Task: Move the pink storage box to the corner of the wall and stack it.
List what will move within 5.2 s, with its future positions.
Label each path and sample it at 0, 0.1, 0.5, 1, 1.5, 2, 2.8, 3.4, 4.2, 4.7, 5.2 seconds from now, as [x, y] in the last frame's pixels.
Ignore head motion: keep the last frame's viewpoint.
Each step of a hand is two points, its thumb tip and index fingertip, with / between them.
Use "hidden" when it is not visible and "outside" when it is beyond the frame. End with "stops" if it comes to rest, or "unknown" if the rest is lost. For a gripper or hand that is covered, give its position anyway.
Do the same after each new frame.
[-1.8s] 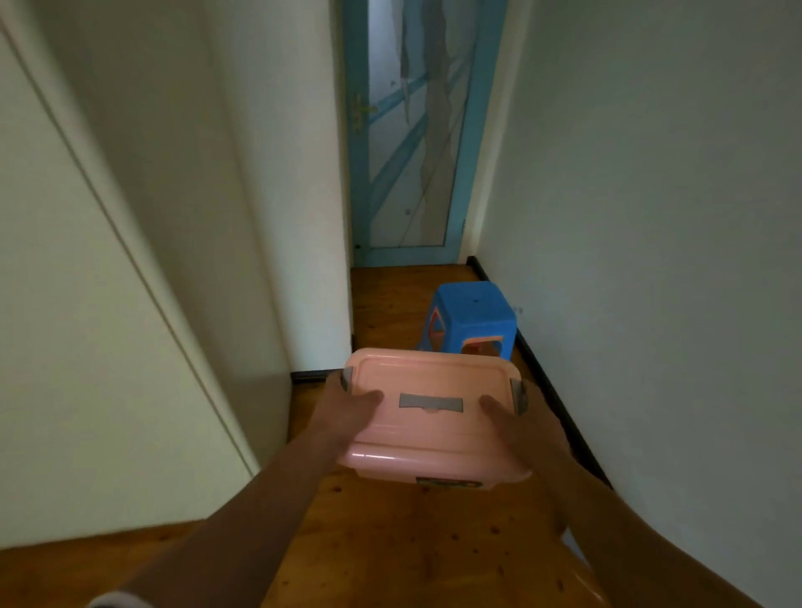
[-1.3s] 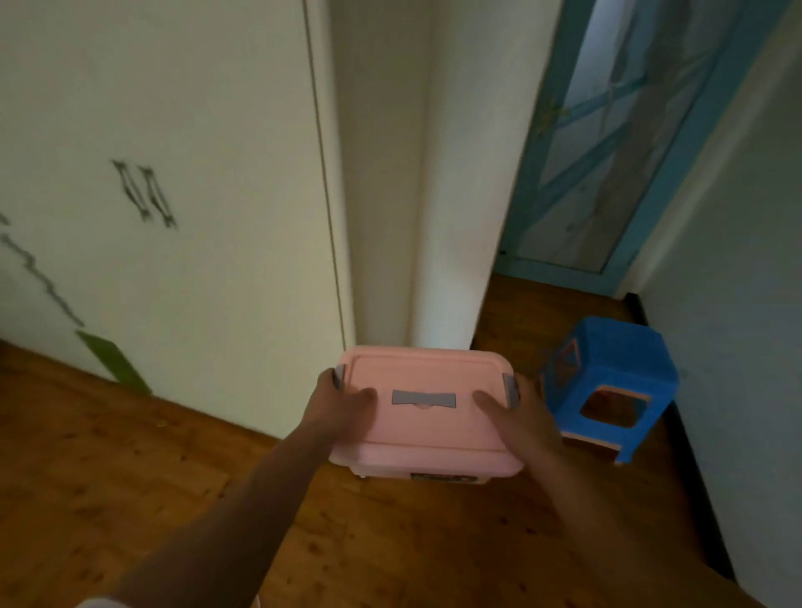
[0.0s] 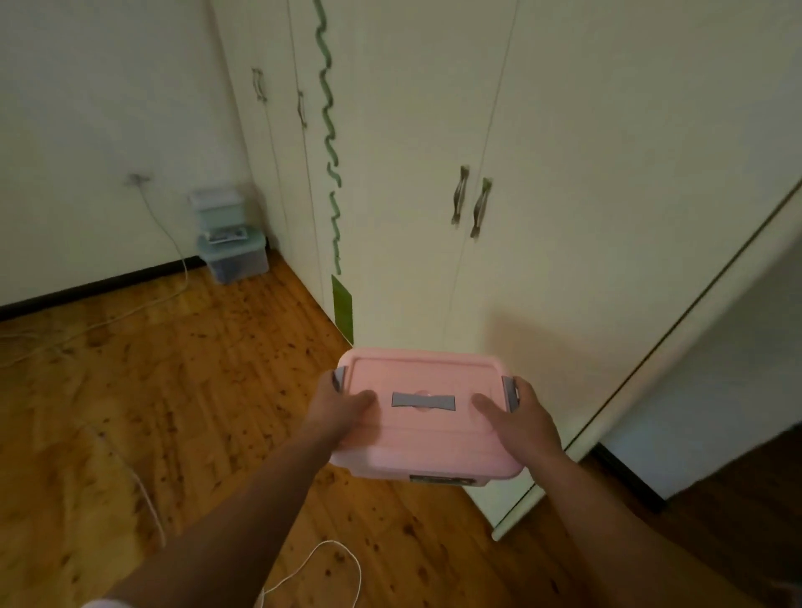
pink storage box with gray handle: [426, 414] [415, 401] [400, 362] [376, 336] [341, 304] [278, 248] [251, 198] [235, 175] [202, 150] [203, 136] [201, 135]
left hand: [370, 390]/[343, 373] [361, 382]/[334, 367] [351, 353]/[321, 348] [330, 335]/[297, 335] [298, 303]/[269, 305] [237, 246]/[210, 248] [218, 195]/[197, 198] [205, 173]/[186, 175] [173, 144]/[158, 148] [178, 130]/[164, 134] [177, 129]/[165, 133]
right hand: [476, 391]/[505, 376] [462, 377]/[490, 362] [438, 332]/[456, 318] [405, 305]/[419, 292] [366, 274]/[380, 263] [299, 223]/[316, 216] [270, 179]/[283, 177] [252, 157]/[264, 156] [217, 134]/[232, 135] [217, 123]/[230, 124] [214, 123]/[226, 125]

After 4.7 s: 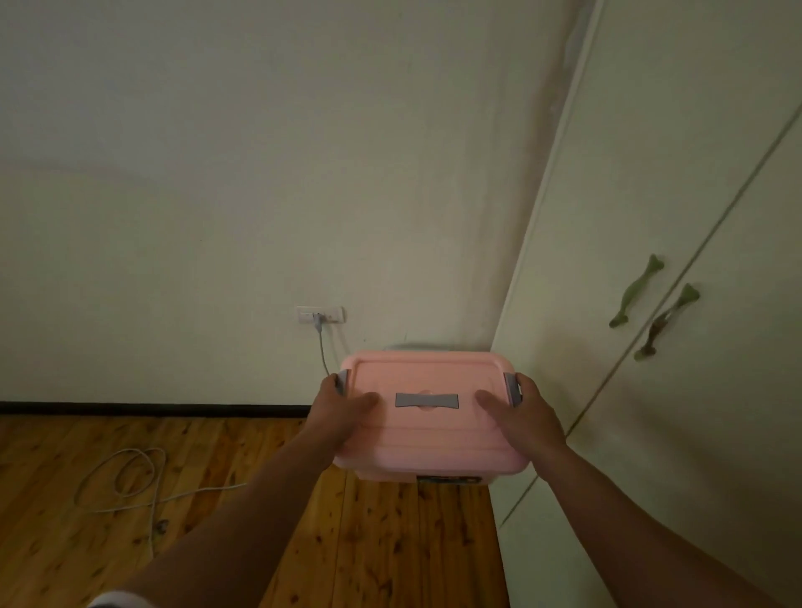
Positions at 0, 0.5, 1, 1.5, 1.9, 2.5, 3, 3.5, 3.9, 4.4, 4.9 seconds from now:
pink storage box with gray handle: [429, 414] [430, 356] [417, 320] [415, 322] [420, 334] [422, 342] [422, 343] [422, 332] stops
left hand: [374, 390]/[345, 375] [386, 335]/[362, 329] [379, 298]/[363, 295] [376, 295]/[362, 299] [384, 303]/[372, 310] [390, 311]/[378, 319] [391, 313]/[377, 320] [387, 299]/[374, 302] [387, 278]/[374, 282] [398, 263]/[392, 263] [429, 260]/[425, 257]
right hand: [477, 389]/[509, 372] [468, 331]/[492, 323] [446, 298]/[471, 296] [442, 301]/[464, 299] [450, 315]/[467, 314] [450, 324]/[463, 324] [449, 324]/[462, 323] [452, 310]/[470, 309] [453, 295]/[471, 293] [452, 280]/[473, 277] [463, 279]/[484, 277]

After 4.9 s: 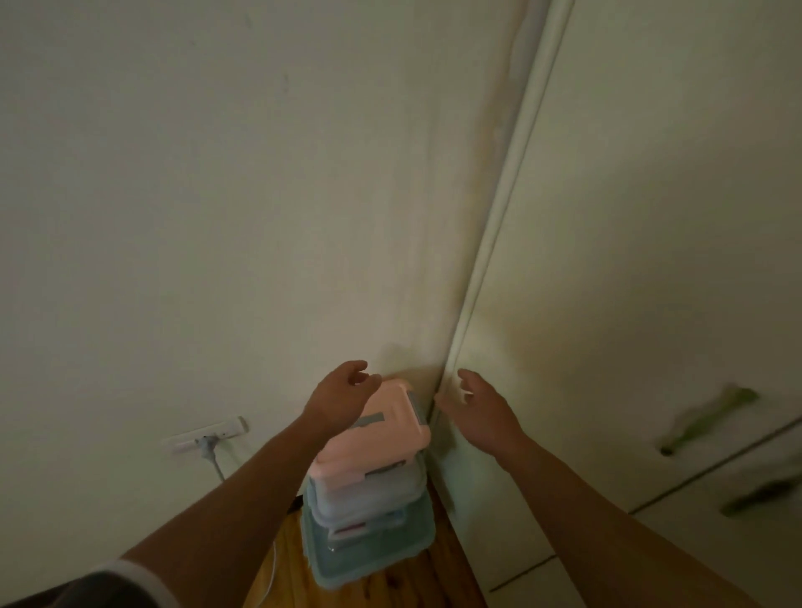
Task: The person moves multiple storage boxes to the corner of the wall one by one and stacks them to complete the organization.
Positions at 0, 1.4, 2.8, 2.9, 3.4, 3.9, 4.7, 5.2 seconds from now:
left hand: [379, 372]/[365, 359] outside unknown
right hand: [433, 391]/[453, 370] outside unknown

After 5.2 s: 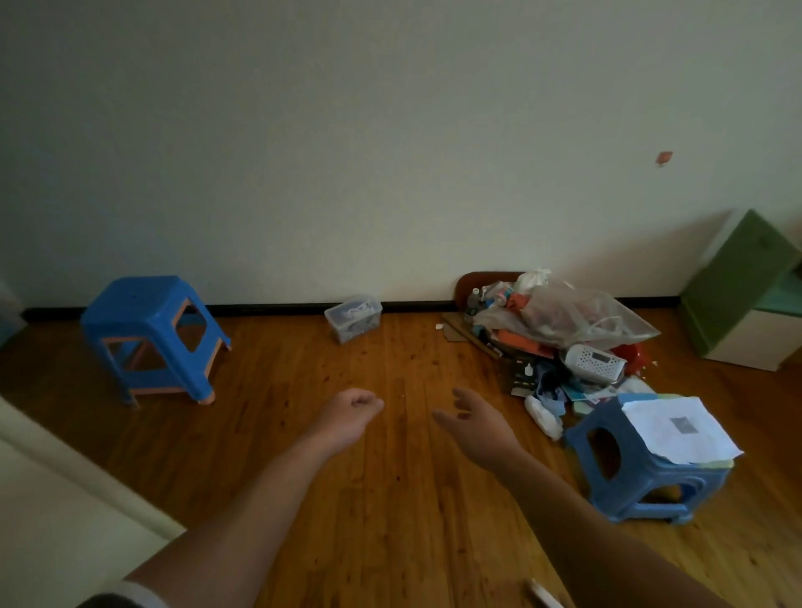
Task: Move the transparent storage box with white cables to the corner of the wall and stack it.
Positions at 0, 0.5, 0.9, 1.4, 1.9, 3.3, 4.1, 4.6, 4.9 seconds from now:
left hand: [381, 395]/[377, 392] [381, 325]/[379, 327] [407, 268]/[404, 272] [413, 233]/[411, 236] [381, 205]/[381, 209] [342, 232]/[339, 238] [335, 288]/[335, 292] [332, 306]/[320, 309] [334, 312]/[322, 319]
right hand: [433, 407]/[450, 382] [426, 329]/[439, 314] [444, 265]/[451, 256] [441, 233]/[446, 230] [407, 206]/[413, 207] [371, 234]/[373, 236] [365, 288]/[368, 289] [365, 299]/[374, 297] [364, 302]/[375, 302]

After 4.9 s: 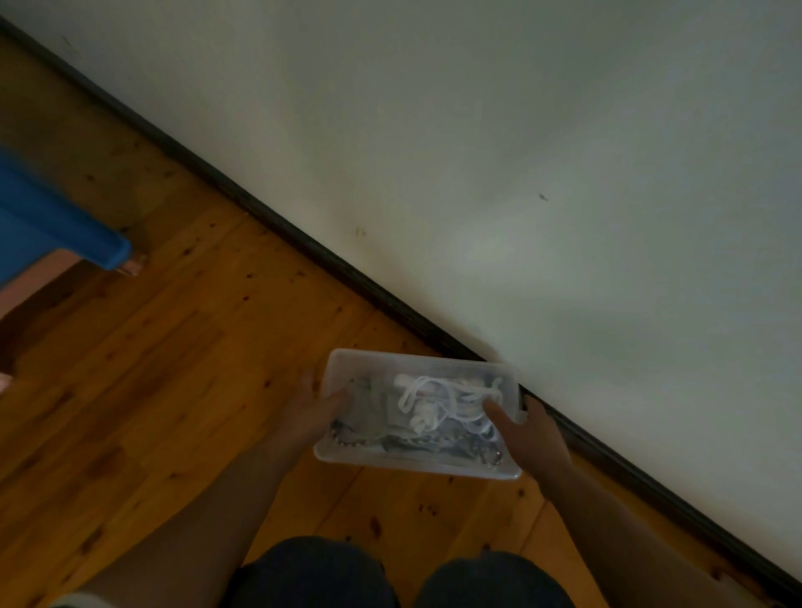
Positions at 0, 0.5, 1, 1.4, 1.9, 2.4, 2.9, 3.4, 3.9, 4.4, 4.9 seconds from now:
transparent storage box with white cables: [419, 414] [420, 413] [414, 417] [408, 438] [366, 464] hidden hidden hidden hidden hidden hidden
left hand: [353, 384]/[321, 364] [364, 374]/[350, 364] [347, 374]/[323, 365] [300, 382]/[276, 374] outside unknown
right hand: [484, 399]/[522, 394] [473, 398]/[498, 402] [471, 395]/[497, 395] [491, 402]/[522, 409] [678, 298]/[725, 364] unknown

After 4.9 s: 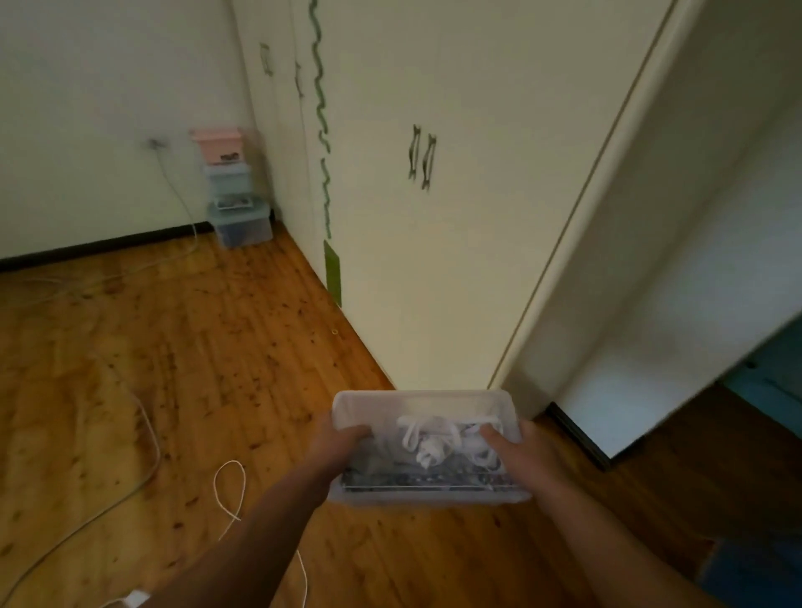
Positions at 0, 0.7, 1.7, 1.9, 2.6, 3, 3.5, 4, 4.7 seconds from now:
transparent storage box with white cables: [429, 446] [361, 336] [264, 232] [248, 220] [237, 173] [230, 153] [212, 134] [201, 122] [211, 105]
left hand: [370, 424]/[355, 406] [311, 328]/[293, 328] [216, 230]/[198, 226] [198, 210]/[183, 208] [194, 163]/[184, 165] [190, 143]/[181, 145] [175, 124]/[168, 126] [166, 111]/[161, 114] [182, 96]/[171, 101]
right hand: [481, 422]/[498, 425] [397, 306]/[410, 310] [292, 205]/[308, 213] [276, 194]/[293, 203] [260, 151]/[273, 160] [251, 133]/[264, 142] [231, 116]/[247, 126] [220, 107]/[234, 115] [226, 92]/[239, 100]

